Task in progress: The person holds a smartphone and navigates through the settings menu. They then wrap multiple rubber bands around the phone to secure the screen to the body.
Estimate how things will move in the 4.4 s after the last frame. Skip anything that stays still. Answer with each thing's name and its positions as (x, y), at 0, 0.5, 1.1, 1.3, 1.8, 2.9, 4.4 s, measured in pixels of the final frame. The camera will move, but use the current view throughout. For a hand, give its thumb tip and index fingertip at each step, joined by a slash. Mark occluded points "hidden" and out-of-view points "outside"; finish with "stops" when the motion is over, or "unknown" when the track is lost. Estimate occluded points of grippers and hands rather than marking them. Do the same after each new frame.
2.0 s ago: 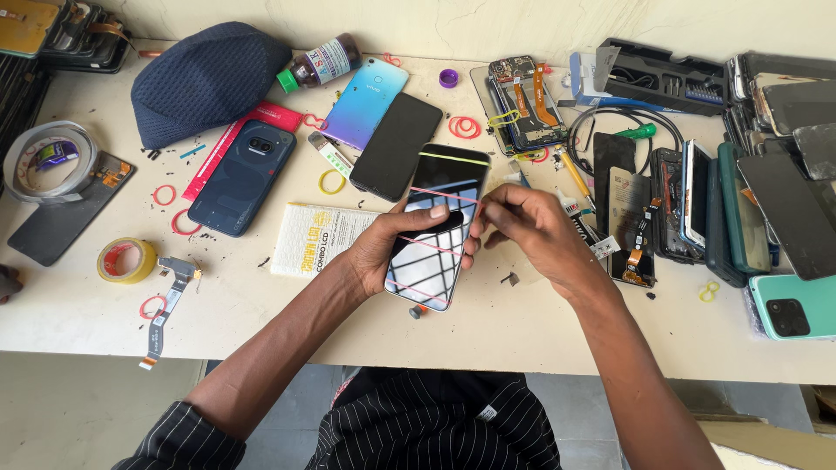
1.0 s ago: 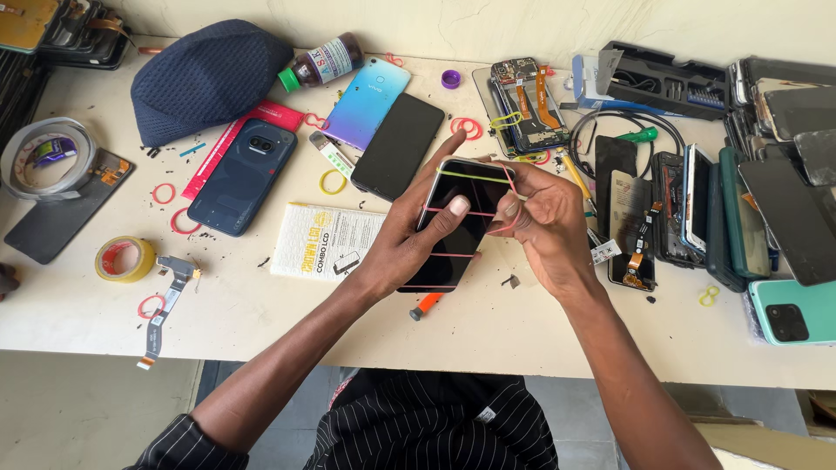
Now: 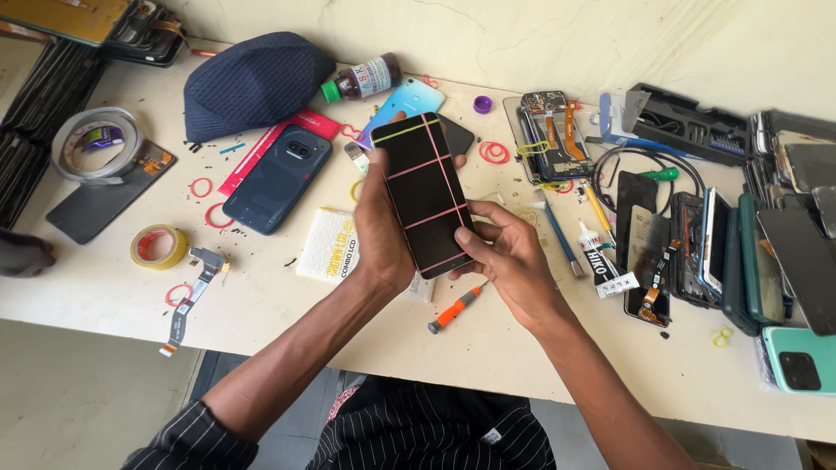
orange-backed smartphone: (423, 195) (364, 232) (343, 187) (339, 202) (336, 217) (476, 251) (454, 255)
pink rubber band: (443, 176) (369, 252) (333, 191) (328, 206) (326, 228) (463, 252) (435, 253)
yellow rubber band: hidden hidden hidden hidden hidden (513, 186) (544, 201)
blue-purple gradient phone: (408, 106) (408, 106) (376, 129) (396, 131) (385, 130) (433, 127) (433, 127)
left hand: (370, 150)/(404, 119) (392, 189)/(427, 192) (346, 145)/(353, 142) (338, 150)/(346, 151) (340, 156)/(338, 150) (511, 189)/(505, 195) (512, 211)/(496, 203)
right hand: (466, 236)/(456, 213) (438, 104)/(434, 105) (367, 98)/(370, 96) (383, 90)/(385, 91) (374, 97)/(370, 101) (520, 188)/(522, 182) (602, 185)/(577, 157)

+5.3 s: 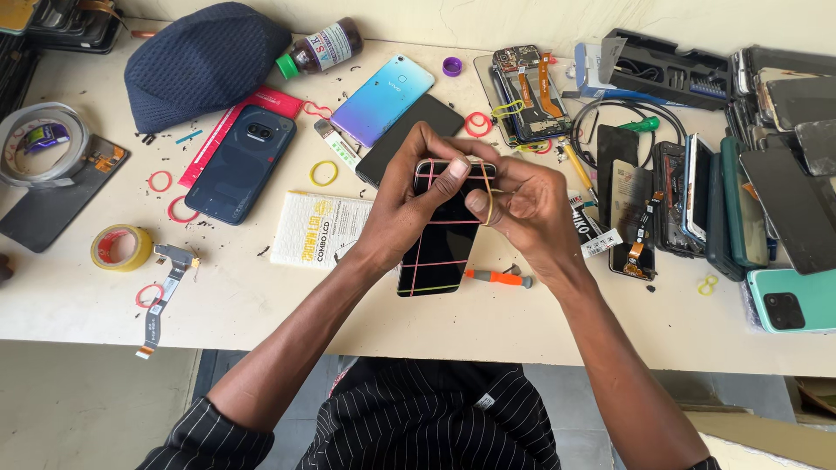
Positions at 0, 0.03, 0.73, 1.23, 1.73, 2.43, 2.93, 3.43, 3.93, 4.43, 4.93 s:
orange-backed smartphone: (444, 228) (444, 229) (437, 218) (434, 194) (426, 176) (411, 180) (427, 207) (427, 207) (430, 209) (443, 198) (452, 190)
pink rubber band: (419, 240) (420, 240) (413, 225) (410, 195) (404, 180) (391, 186) (407, 207) (407, 207) (409, 209) (420, 199) (428, 191)
yellow rubber band: (487, 198) (486, 199) (490, 175) (463, 188) (451, 170) (428, 173) (447, 193) (446, 207) (448, 208) (464, 198) (473, 190)
left hand: (467, 167)/(455, 168) (468, 167)/(455, 168) (462, 176)/(470, 154) (436, 136)/(454, 116) (420, 114)/(434, 85) (358, 107)/(404, 106) (379, 122)/(458, 152) (383, 118)/(463, 151) (383, 123)/(465, 157) (383, 108)/(488, 144) (379, 101)/(490, 132)
right hand: (467, 203)/(462, 172) (464, 205)/(459, 176) (476, 173)/(474, 154) (449, 235)/(443, 214) (457, 233)/(449, 214) (497, 158)/(482, 198) (536, 125)/(503, 211) (486, 137)/(491, 180) (473, 147)/(467, 176) (509, 131)/(484, 164) (512, 131)/(483, 158)

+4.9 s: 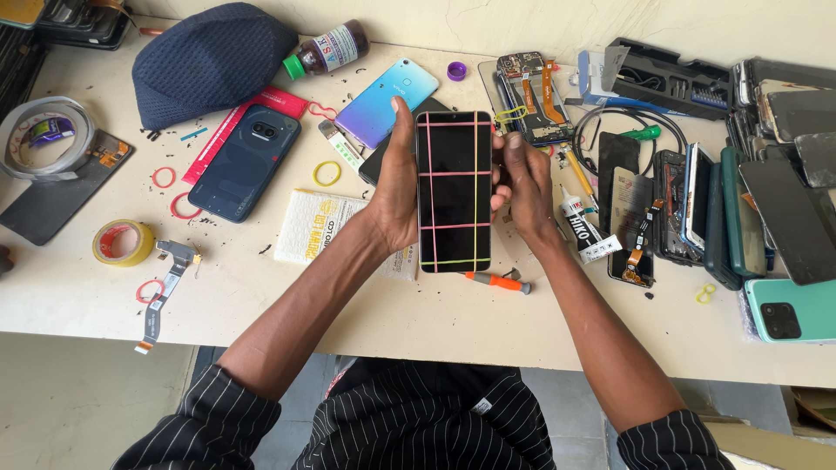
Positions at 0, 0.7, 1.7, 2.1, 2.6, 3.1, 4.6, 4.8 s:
orange-backed smartphone: (455, 192) (466, 191) (466, 192) (452, 192) (468, 175) (464, 194) stops
pink rubber band: (431, 192) (441, 190) (442, 190) (434, 191) (488, 169) (489, 195) stops
yellow rubber band: (475, 192) (487, 192) (487, 193) (473, 193) (452, 183) (445, 194) stops
left hand: (386, 103)/(493, 136) (406, 94)/(510, 136) (405, 95)/(505, 132) (410, 101)/(498, 133) (459, 138)/(460, 124) (430, 115)/(465, 137) (415, 106)/(469, 135) (416, 104)/(472, 138)
right hand: (515, 135)/(486, 162) (515, 145)/(495, 183) (516, 148)/(492, 181) (505, 143)/(487, 168) (484, 165)/(469, 162) (500, 175)/(478, 169) (504, 181)/(486, 172) (503, 182)/(487, 173)

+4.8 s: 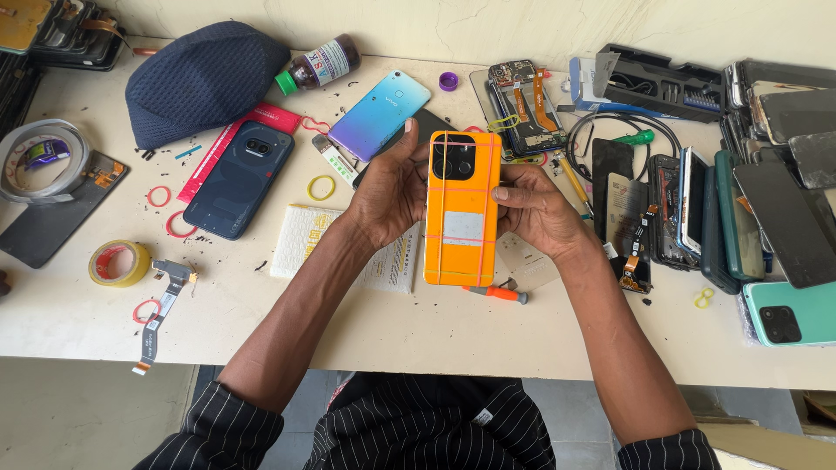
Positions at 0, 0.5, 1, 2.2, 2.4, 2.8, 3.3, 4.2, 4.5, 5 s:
orange-backed smartphone: (462, 209) (463, 209) (492, 199) (479, 190) (477, 189) (468, 195) stops
pink rubber band: (486, 209) (486, 209) hidden (458, 193) (457, 194) (448, 200) stops
yellow rubber band: (441, 209) (442, 209) hidden (499, 187) (497, 186) (488, 191) stops
left hand: (410, 117)/(467, 149) (411, 119)/(467, 147) (464, 159)/(469, 126) (432, 133)/(460, 120) (468, 164)/(460, 120) (453, 141)/(455, 136) (456, 136)/(455, 145) (468, 148)/(456, 129) (438, 137)/(446, 151) (452, 140)/(452, 135)
right hand: (500, 192)/(484, 183) (499, 193)/(481, 183) (491, 180)/(470, 179) (523, 145)/(440, 168) (523, 147)/(451, 157) (508, 152)/(447, 163) (503, 154)/(447, 163) (507, 152)/(450, 163) (501, 157)/(441, 171) (502, 154)/(443, 166)

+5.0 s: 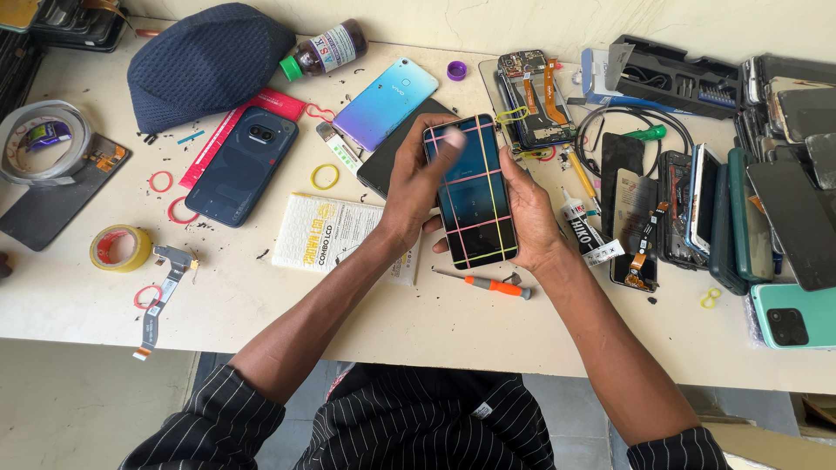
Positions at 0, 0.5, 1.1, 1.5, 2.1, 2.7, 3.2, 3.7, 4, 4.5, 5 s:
orange-backed smartphone: (472, 192) (477, 189) (488, 200) (520, 198) (511, 196) (457, 184) (459, 183) (462, 184) (455, 177) (461, 178) (463, 182)
pink rubber band: (451, 198) (456, 193) (504, 194) (541, 195) (525, 194) (436, 184) (441, 183) (442, 184) (433, 178) (438, 180) (442, 183)
yellow rubber band: (491, 188) (497, 187) (497, 197) (498, 204) (486, 194) (476, 184) (479, 182) (481, 183) (474, 175) (479, 178) (484, 182)
left hand: (459, 133)/(459, 128) (425, 121)/(460, 150) (451, 134)/(480, 115) (477, 164)/(482, 127) (459, 146)/(470, 125) (415, 124)/(464, 134) (418, 127)/(465, 135) (419, 128)/(461, 137) (410, 126)/(457, 129) (418, 120)/(455, 134) (422, 122)/(455, 144)
right hand: (510, 149)/(448, 160) (522, 145)/(450, 163) (506, 162)/(482, 171) (514, 165)/(484, 201) (512, 166)/(473, 192) (479, 189)/(457, 156) (452, 205)/(459, 151) (452, 207)/(461, 149) (499, 160)/(460, 155) (501, 169)/(456, 162) (535, 143)/(455, 156)

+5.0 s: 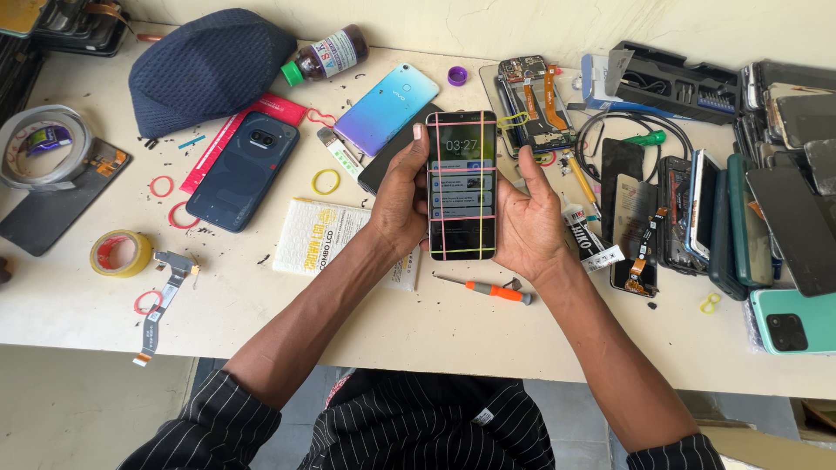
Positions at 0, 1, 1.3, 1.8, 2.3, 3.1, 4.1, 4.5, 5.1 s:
left hand: (420, 126)/(453, 148) (418, 128)/(456, 158) (428, 129)/(460, 151) (428, 133)/(461, 150) (425, 132)/(458, 150) (423, 136)/(455, 152) (422, 136)/(456, 154) (419, 133)/(450, 164) (431, 139)/(460, 145)
right hand: (533, 147)/(453, 160) (478, 177)/(451, 166) (455, 206)/(450, 174) (455, 210)/(449, 175) (494, 168)/(453, 166) (507, 160)/(453, 166) (506, 158)/(449, 165) (499, 162)/(445, 167) (474, 191)/(452, 176)

